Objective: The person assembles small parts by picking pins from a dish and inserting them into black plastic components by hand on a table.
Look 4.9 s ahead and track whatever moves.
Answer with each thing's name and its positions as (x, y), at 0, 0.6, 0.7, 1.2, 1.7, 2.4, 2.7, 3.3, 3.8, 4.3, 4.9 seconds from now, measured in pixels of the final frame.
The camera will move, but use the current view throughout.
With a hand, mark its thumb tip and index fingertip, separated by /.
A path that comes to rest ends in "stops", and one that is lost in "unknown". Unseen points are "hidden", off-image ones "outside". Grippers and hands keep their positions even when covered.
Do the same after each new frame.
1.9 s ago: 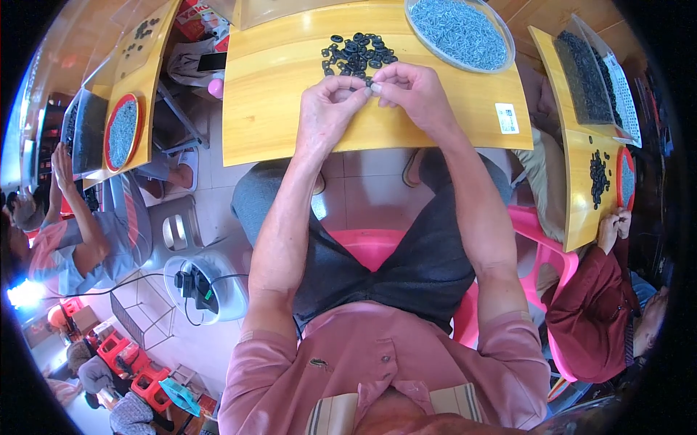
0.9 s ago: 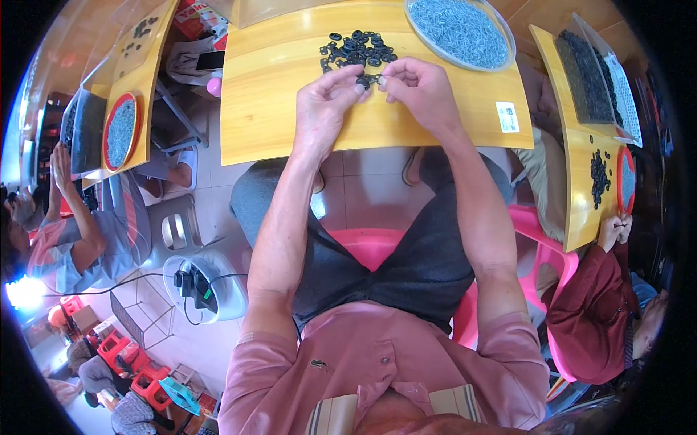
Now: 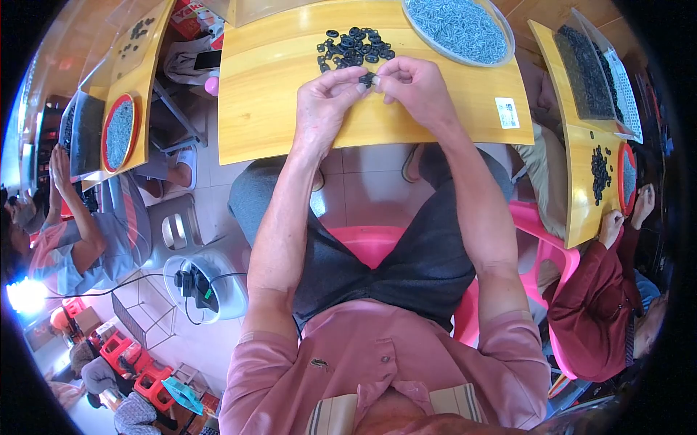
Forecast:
black oval plastic piece: (366, 79) (368, 81) (367, 81) (369, 83) (375, 88) (373, 90) (372, 97) (373, 93) (373, 94) (371, 91) outside
small black plastic frame: (371, 78) (370, 80) (370, 80) (371, 83) (376, 88) (374, 90) (374, 97) (374, 92) (374, 94) (373, 91) outside
left hand: (363, 88)/(361, 71) (362, 85)/(362, 73) (363, 85)/(361, 74) (371, 89)/(368, 75) (378, 100)/(374, 79) (380, 98)/(377, 79) (378, 102)/(374, 86) (384, 100)/(378, 81) (383, 102)/(375, 85) (378, 97)/(372, 86) (380, 81)/(374, 62)
right hand: (380, 82)/(378, 80) (381, 80)/(377, 80) (381, 81)/(378, 80) (382, 81)/(380, 84) (382, 86)/(383, 91) (381, 89)/(382, 96) (382, 95)/(381, 101) (382, 92)/(384, 99) (383, 93)/(382, 99) (382, 90)/(381, 97) outside

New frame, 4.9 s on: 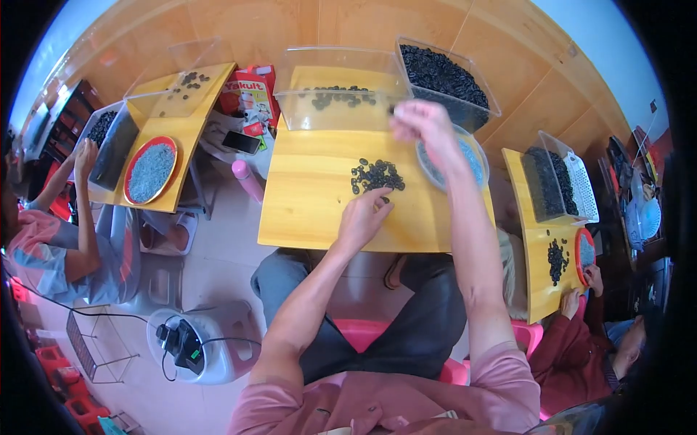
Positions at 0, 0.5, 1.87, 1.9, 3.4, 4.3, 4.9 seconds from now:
left hand: (391, 207)/(388, 192) (391, 211)/(390, 208) (379, 208)/(377, 197) (377, 208)/(376, 197) (383, 214)/(381, 210) stops
right hand: (400, 118)/(398, 117) (387, 420)/(376, 423) (387, 197)/(389, 191) (386, 198)/(390, 192) (447, 173)/(447, 171) (440, 179)/(437, 173) (438, 168)/(439, 167)

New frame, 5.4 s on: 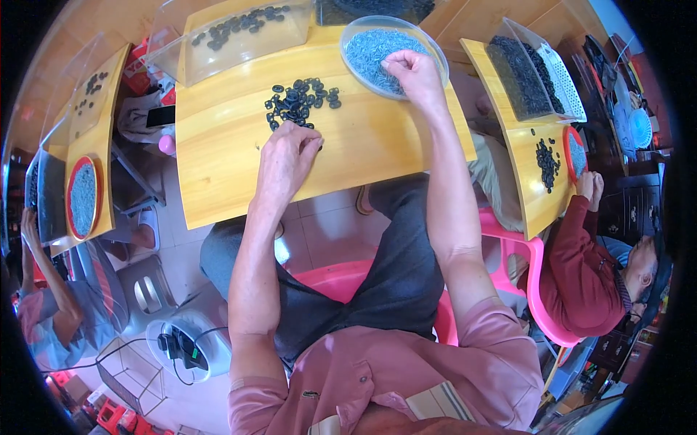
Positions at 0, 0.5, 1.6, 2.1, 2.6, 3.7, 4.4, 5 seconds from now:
small metal pin: hidden hidden (313, 109) (312, 110) hidden (301, 122) (283, 112) hidden
left hand: (317, 142)/(315, 137) (317, 142)/(315, 137) (316, 117)/(311, 115) (315, 117)/(315, 118) (296, 130)/(293, 129) (304, 127)/(301, 125) (280, 118)/(285, 119) (277, 116)/(275, 117)
right hand: (383, 64)/(383, 63) (383, 67)/(384, 66) (315, 107)/(316, 109) (317, 109)/(316, 115) (337, 93)/(336, 100) (301, 115)/(300, 116) (289, 101)/(286, 106) (323, 75)/(324, 75)

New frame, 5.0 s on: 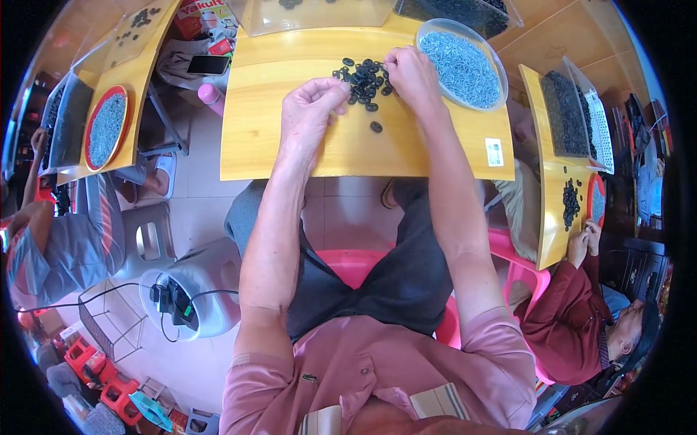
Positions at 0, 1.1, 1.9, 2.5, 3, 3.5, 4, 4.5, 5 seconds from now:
small black plastic frame: hidden hidden (386, 83) (383, 91) (379, 97) (377, 97) (380, 97) stops
left hand: (349, 87)/(345, 87) (353, 89)/(356, 89) (364, 95)/(365, 96) (366, 99)/(367, 99) (369, 100)/(368, 100) (369, 102)/(369, 102) (369, 99)/(373, 98) (368, 97)/(371, 95) (367, 92)/(370, 91)
right hand: (392, 62)/(392, 61) (368, 94)/(369, 89) (393, 87)/(387, 81) (391, 95)/(384, 88) (387, 98)/(380, 95) (386, 100)/(380, 96) (388, 97)/(381, 97) (387, 96)/(382, 97) (389, 96)/(389, 92)

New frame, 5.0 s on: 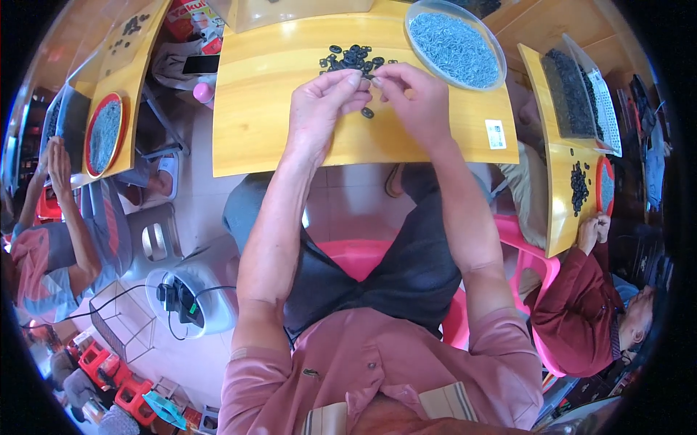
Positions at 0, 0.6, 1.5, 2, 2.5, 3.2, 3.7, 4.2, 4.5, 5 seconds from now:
small metal pin: (366, 77) (371, 83) (378, 92) (373, 92) (391, 84) (392, 85) (393, 84) (394, 82) (397, 83) (399, 85)
small black plastic frame: (369, 76) (374, 93) (379, 88) (374, 88) (392, 82) (392, 83) (394, 82) (395, 80) (396, 79) (399, 83)
left hand: (355, 77)/(359, 77) (366, 90)/(369, 83) (369, 91)/(368, 87) (363, 90)/(364, 89) (362, 97)/(354, 90) (367, 119)/(357, 111) (361, 121)/(359, 106) (362, 121)/(370, 109) (360, 117)/(364, 110) (363, 108)/(364, 96)
right hand: (379, 80)/(379, 76) (390, 97)/(387, 89) (387, 85)/(380, 86) (384, 85)/(379, 92) (400, 80)/(395, 88) (401, 82)/(394, 86) (401, 81)/(397, 88) (403, 80)/(397, 83) (406, 81)/(400, 84) (408, 83)/(402, 86)

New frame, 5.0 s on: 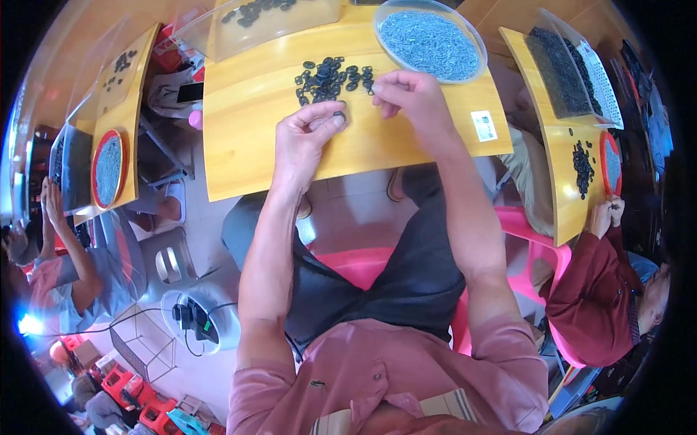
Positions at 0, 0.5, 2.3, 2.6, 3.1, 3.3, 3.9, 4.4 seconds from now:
black oval plastic piece: (339, 115) (347, 111) (353, 112) (353, 114) (361, 118) (350, 111) (357, 118) (347, 117)
small metal pin: (370, 91) (362, 102) hidden hidden hidden hidden hidden hidden
small black plastic frame: (370, 89) (362, 100) (357, 108) (356, 112) (362, 116) (353, 110) (360, 116) (350, 116)
left hand: (339, 119)/(340, 107) (342, 113)/(343, 100) (348, 113)/(347, 102) (350, 115)/(347, 105) (362, 125)/(358, 107) (354, 121)/(347, 104) (364, 127)/(359, 107) (356, 121)/(352, 110)
right hand: (378, 88)/(374, 92) (370, 100)/(367, 100) (368, 107)/(366, 110) (366, 109)/(366, 115) (364, 107)/(365, 113) (358, 111)/(361, 118) (364, 114)/(368, 122) (357, 118)/(358, 121)

